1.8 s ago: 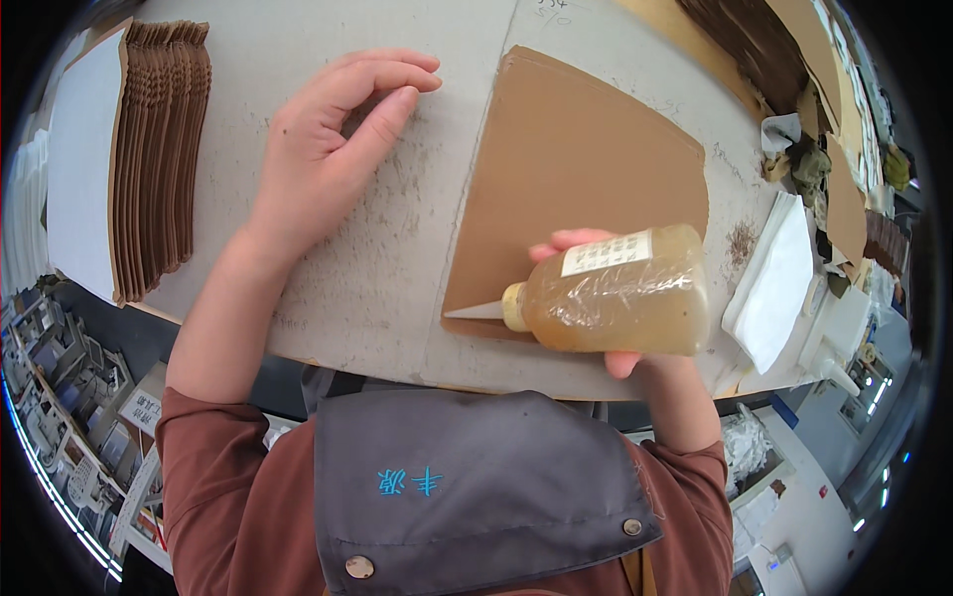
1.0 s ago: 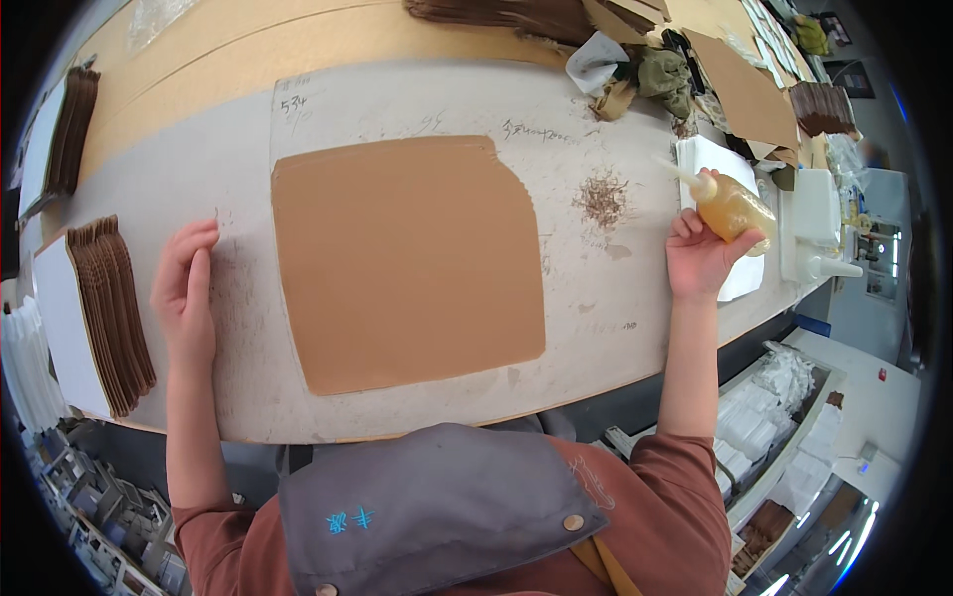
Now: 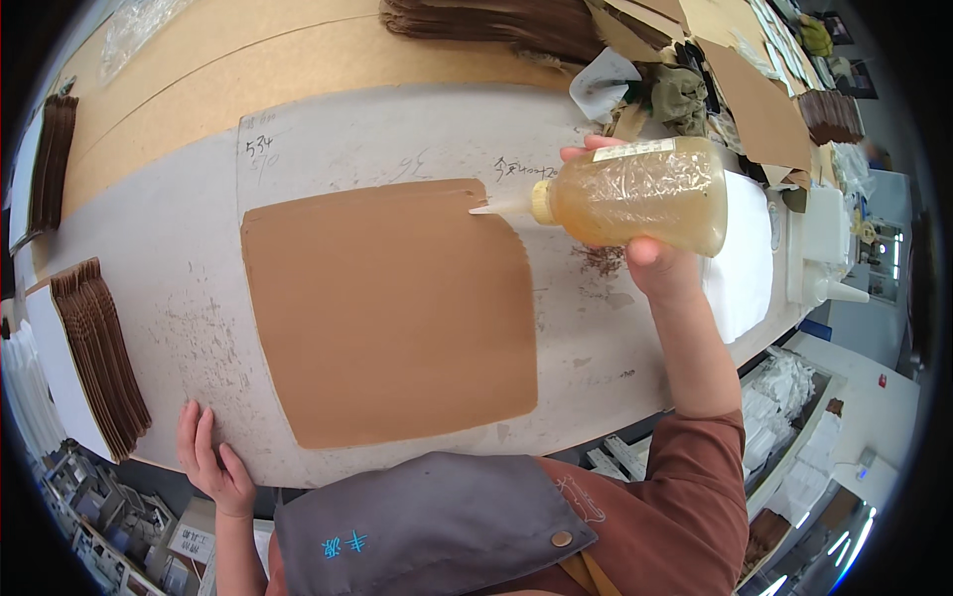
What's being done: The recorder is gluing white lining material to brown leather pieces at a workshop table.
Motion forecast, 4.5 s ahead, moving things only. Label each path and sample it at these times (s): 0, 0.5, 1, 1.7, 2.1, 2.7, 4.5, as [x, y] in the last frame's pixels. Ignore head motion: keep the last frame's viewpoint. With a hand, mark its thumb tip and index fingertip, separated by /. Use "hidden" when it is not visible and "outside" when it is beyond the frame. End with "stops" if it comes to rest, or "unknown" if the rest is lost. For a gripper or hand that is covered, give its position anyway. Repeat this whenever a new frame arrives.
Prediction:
glue squeeze bottle: [633, 195] [656, 228] [659, 229] [670, 256] [667, 295] [670, 291] [619, 459]
right hand: [637, 257]/[606, 129] [657, 297]/[621, 157] [665, 293]/[625, 161] [677, 317]/[635, 195] [672, 361]/[630, 236] [673, 346]/[639, 230] [597, 500]/[617, 392]

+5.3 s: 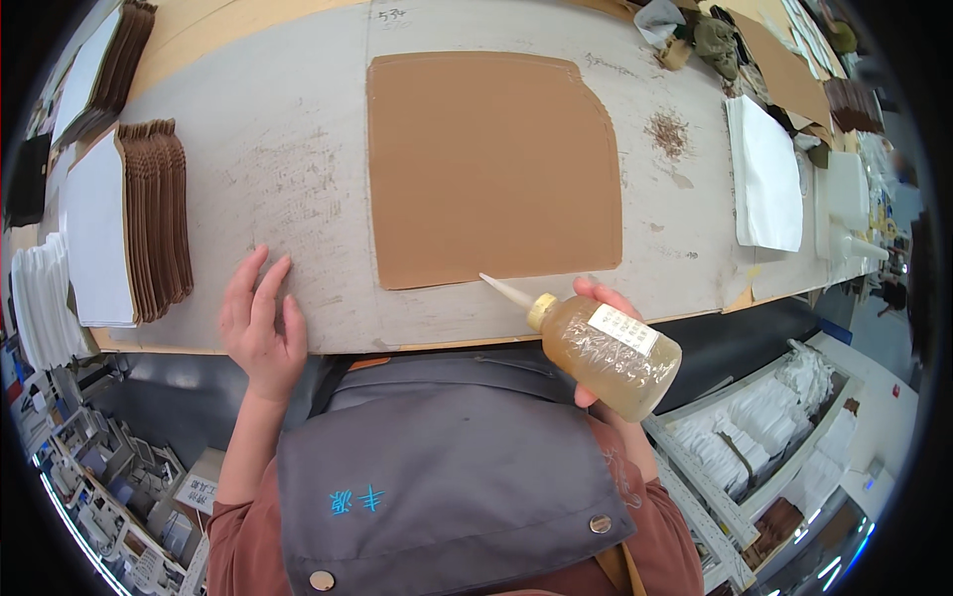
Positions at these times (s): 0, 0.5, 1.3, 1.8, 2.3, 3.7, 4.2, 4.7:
glue squeeze bottle: [608, 353] [523, 359] [586, 385] [670, 369] [710, 319] [818, 251] stops
stack of white lining sheets: [765, 176] [765, 176] [765, 176] [765, 176] [765, 176] [765, 176] [776, 189] [780, 193]
left hand: [283, 299]/[282, 262] [289, 301]/[289, 264] [280, 298]/[283, 262] [271, 295]/[274, 258] [271, 296]/[271, 259] [282, 254]/[273, 209] [447, 251]/[481, 234] [575, 241]/[622, 248]
right hand: [566, 409]/[597, 280] [498, 410]/[511, 279] [521, 424]/[573, 311] [598, 408]/[654, 305] [696, 362]/[676, 260] [738, 219]/[768, 187] [708, 238]/[725, 206] [714, 244]/[723, 231]

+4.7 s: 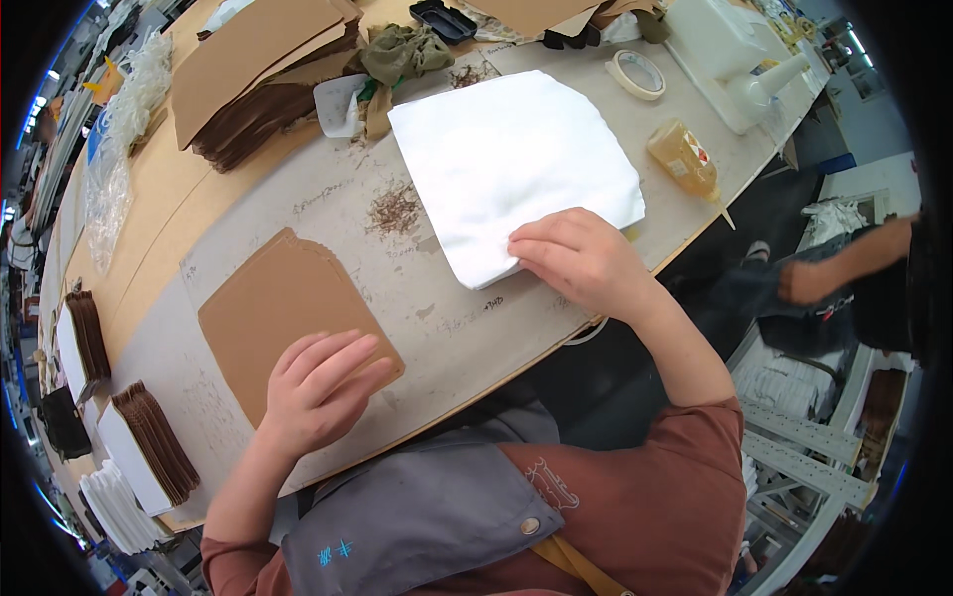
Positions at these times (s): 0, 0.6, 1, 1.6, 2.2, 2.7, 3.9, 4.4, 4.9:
single white lining sheet: hidden [514, 171] [514, 150] [501, 128] [510, 142] [478, 135] [506, 238] [369, 343] [280, 341]
left hand: [350, 374]/[381, 362] [494, 255]/[497, 187] [442, 200]/[457, 177] [414, 131]/[426, 137] [425, 149]/[431, 154] [409, 159]/[381, 128] [430, 250]/[429, 231] [294, 363]/[296, 337] [242, 371]/[228, 352]
right hand: [529, 265]/[519, 250] [529, 230]/[539, 213] [609, 203]/[601, 162] [586, 89]/[582, 94] [591, 102]/[601, 93] [504, 151]/[496, 137] [566, 228]/[612, 153] [465, 302]/[462, 289] [346, 315]/[321, 298]

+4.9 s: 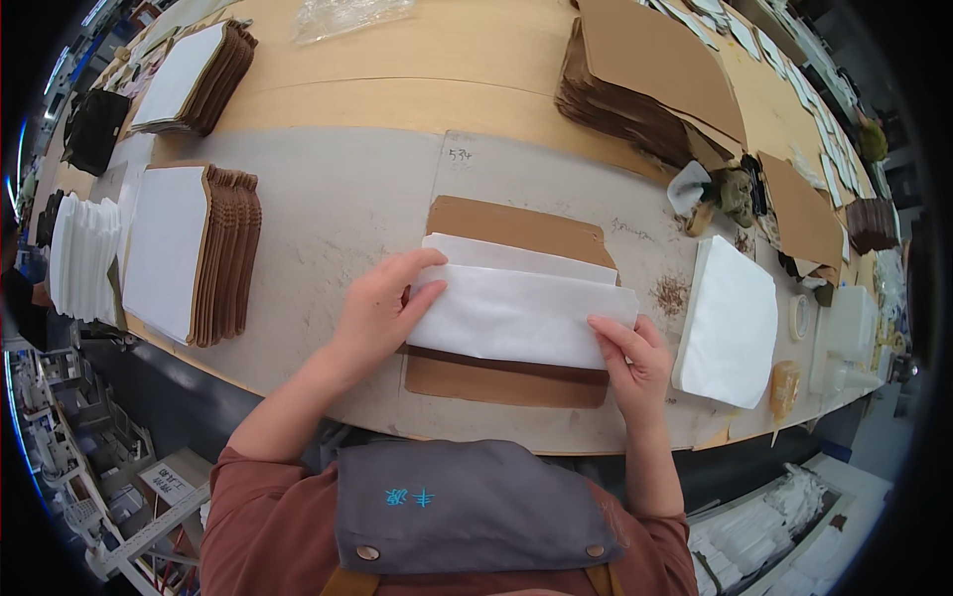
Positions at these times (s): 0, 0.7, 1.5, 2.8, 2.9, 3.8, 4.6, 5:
single white lining sheet: [521, 305] [517, 269] [515, 273] [539, 273] [537, 280] [558, 279] [529, 271] [516, 295]
left hand: [432, 287]/[435, 259] [439, 252]/[442, 239] [430, 251]/[435, 237] [536, 263]/[559, 235] [556, 260]/[582, 232] [544, 276]/[564, 267] [414, 285]/[442, 249] [391, 322]/[424, 316]
right hand: [597, 336]/[599, 312] [602, 300]/[599, 282] [590, 295]/[591, 273] [582, 300]/[589, 275] [580, 301]/[587, 275] [587, 310]/[603, 271] [601, 343]/[602, 323] [609, 372]/[609, 351]

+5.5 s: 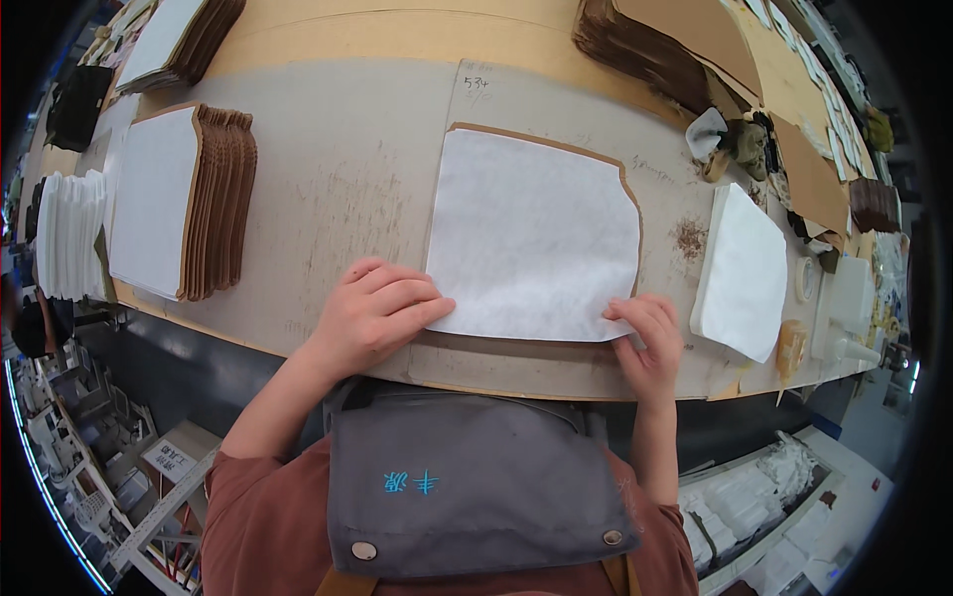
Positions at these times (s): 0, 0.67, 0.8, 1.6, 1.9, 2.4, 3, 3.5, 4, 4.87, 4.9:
left hand: [418, 309]/[443, 303] [407, 320]/[431, 316] [406, 323]/[429, 317] [423, 339]/[441, 309] [510, 323]/[546, 253] [500, 225]/[496, 144] [489, 251]/[486, 166] [508, 247]/[518, 169] [483, 292]/[483, 210] [524, 394]/[563, 330] [523, 395]/[564, 332]
right hand: [615, 335]/[608, 313] [620, 346]/[607, 324] [616, 346]/[603, 327] [592, 354]/[597, 333] [591, 355]/[596, 335] [592, 355]/[595, 335] [588, 360]/[590, 344] [589, 364]/[589, 344] [597, 353]/[596, 336] [646, 345]/[654, 335] [644, 349]/[653, 340]

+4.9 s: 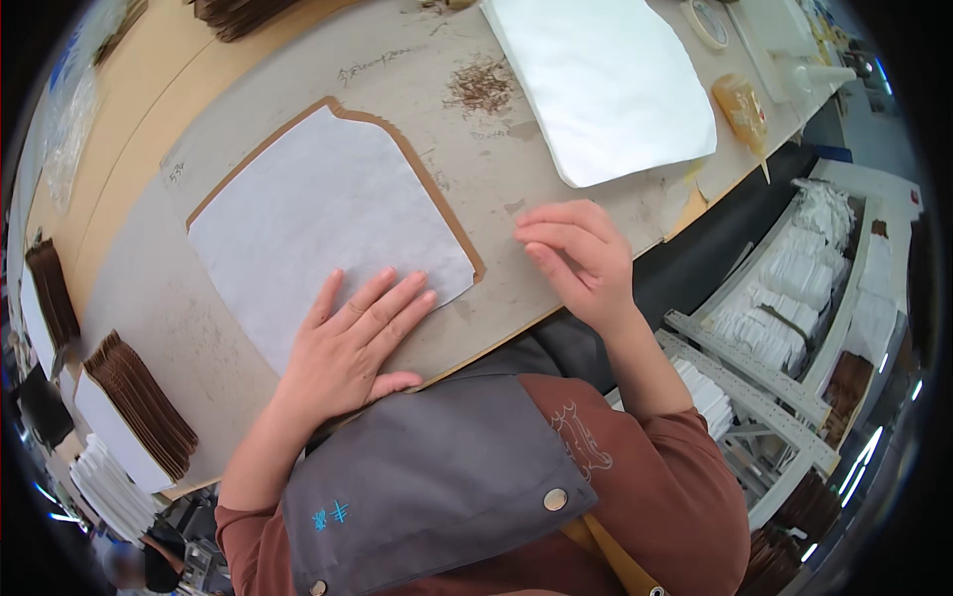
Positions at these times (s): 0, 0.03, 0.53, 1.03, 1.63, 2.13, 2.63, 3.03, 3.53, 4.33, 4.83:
olive green rag: outside outside outside outside outside outside outside outside outside [509, 209] [488, 272]
left hand: [427, 382]/[422, 292] [427, 383]/[425, 294] [430, 373]/[438, 288] [410, 342]/[441, 259] [339, 199]/[315, 110] [412, 290]/[408, 183] [451, 360]/[458, 266] [463, 368]/[479, 268] [385, 334]/[367, 250] [425, 276]/[407, 187] unknown
right hand: [520, 248]/[519, 233] [523, 252]/[523, 238] [501, 311]/[495, 277] [497, 318]/[481, 293] [501, 314]/[483, 293] [499, 314]/[480, 293] [507, 313]/[489, 288] [524, 304]/[515, 263] outside [543, 210]/[521, 181] [516, 291]/[493, 274]

